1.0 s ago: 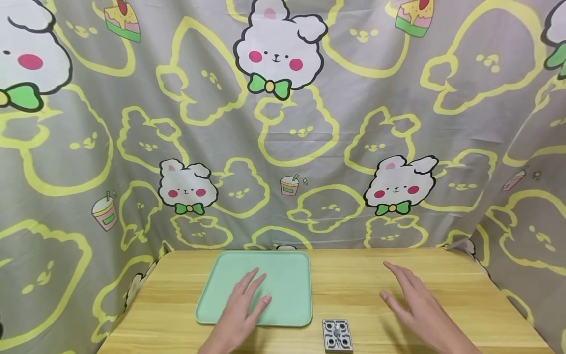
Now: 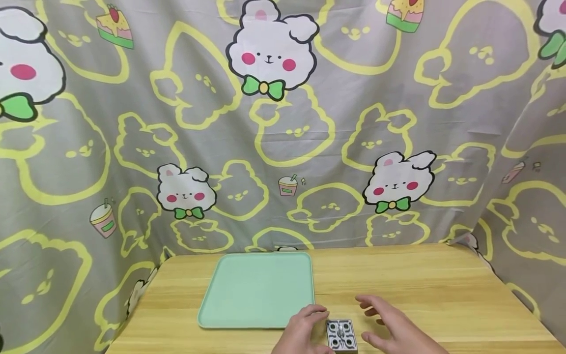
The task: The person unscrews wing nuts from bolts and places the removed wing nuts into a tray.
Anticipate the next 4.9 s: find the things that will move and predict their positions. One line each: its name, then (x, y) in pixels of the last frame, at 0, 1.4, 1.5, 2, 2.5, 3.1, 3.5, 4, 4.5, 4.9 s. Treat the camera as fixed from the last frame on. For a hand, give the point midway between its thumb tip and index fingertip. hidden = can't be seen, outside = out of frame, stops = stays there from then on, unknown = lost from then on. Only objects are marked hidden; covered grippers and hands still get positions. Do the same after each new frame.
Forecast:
gray square plate with bolt: (341, 335) (327, 321) (326, 319) (324, 306) (323, 298) (321, 295) (322, 294) (319, 289) stops
silver wing nut: (341, 333) (334, 320) (333, 319) (332, 307) (331, 302) (329, 296) (329, 295) (325, 291) stops
left hand: (334, 336) (336, 324) (335, 321) (330, 307) (329, 300) (326, 295) (327, 292) (323, 286) (316, 291) (318, 295)
right hand: (359, 317) (341, 316) (339, 315) (329, 304) (327, 294) (326, 292) (328, 294) (324, 296) (319, 302) (328, 286)

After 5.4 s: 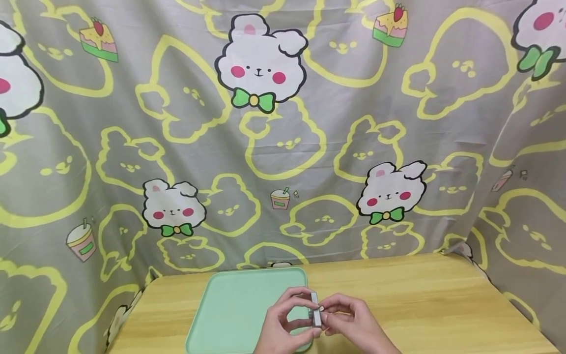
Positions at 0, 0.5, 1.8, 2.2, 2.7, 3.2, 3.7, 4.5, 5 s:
gray square plate with bolt: (316, 315) (312, 313) (313, 313) (312, 313) (308, 312) (305, 308) (314, 315) (310, 314) (307, 310)
left hand: (320, 319) (316, 316) (317, 319) (315, 318) (309, 316) (308, 315) (318, 323) (312, 317) (308, 313)
right hand: (321, 313) (318, 322) (319, 313) (317, 318) (316, 328) (320, 309) (319, 312) (315, 325) (315, 320)

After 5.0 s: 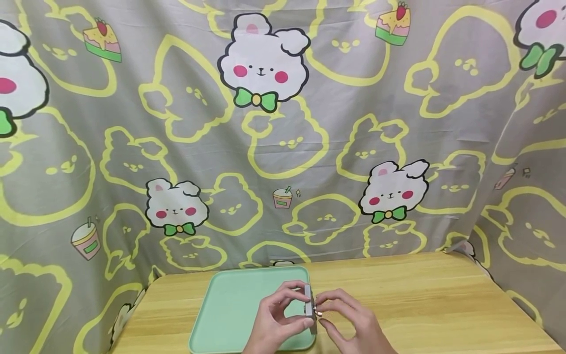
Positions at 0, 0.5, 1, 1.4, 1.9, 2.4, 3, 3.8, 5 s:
gray square plate with bolt: (310, 309) (312, 309) (310, 306) (309, 293) (309, 285) (296, 277) (290, 278) (304, 284) (299, 284)
silver wing nut: (317, 312) (320, 312) (317, 306) (316, 293) (315, 286) (302, 277) (300, 278) (311, 285) (306, 284)
left hand: (311, 312) (316, 318) (314, 314) (312, 297) (311, 289) (297, 280) (293, 283) (307, 292) (300, 285)
right hand: (318, 319) (323, 306) (316, 306) (314, 293) (314, 289) (303, 289) (317, 271) (309, 281) (306, 297)

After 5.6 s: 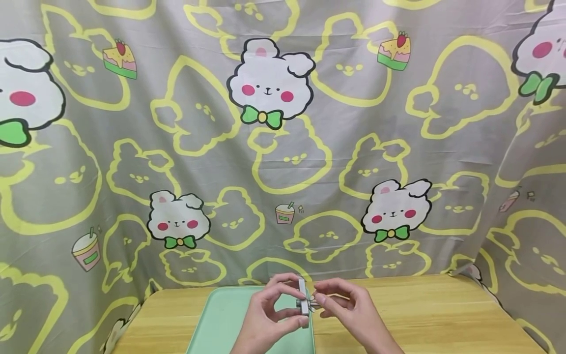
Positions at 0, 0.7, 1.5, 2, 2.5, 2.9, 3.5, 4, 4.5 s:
right hand: (317, 292) (313, 301) (309, 317) (309, 314) (317, 294) (313, 304) (314, 309) (310, 315) (309, 322)

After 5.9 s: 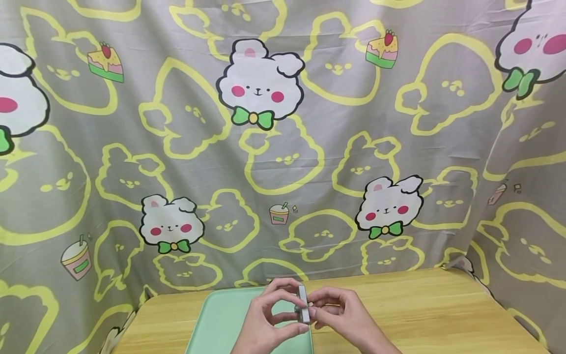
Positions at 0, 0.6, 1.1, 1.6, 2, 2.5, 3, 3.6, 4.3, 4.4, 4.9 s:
left hand: (308, 316) (303, 312) (298, 310) (296, 309) (304, 314) (309, 317) (306, 315) (296, 308) (296, 310) (298, 310) (308, 316)
right hand: (308, 308) (304, 312) (303, 319) (306, 308) (310, 297) (308, 305) (307, 308) (303, 318) (308, 297) (310, 294) (308, 304)

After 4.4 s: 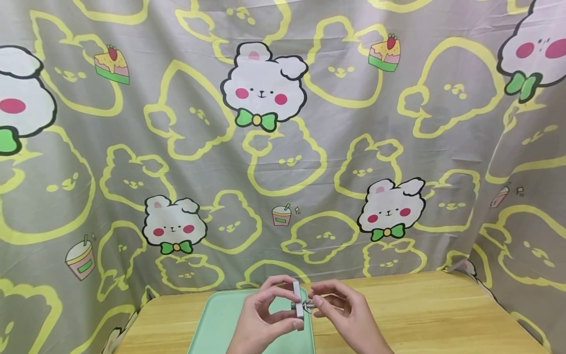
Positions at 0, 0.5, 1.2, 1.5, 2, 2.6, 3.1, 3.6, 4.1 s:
left hand: (301, 312) (310, 317) (307, 315) (303, 314) (299, 314) (301, 314) (311, 319) (308, 318) (301, 312)
right hand: (312, 296) (311, 306) (308, 312) (307, 317) (307, 325) (313, 297) (311, 306) (310, 311) (305, 315)

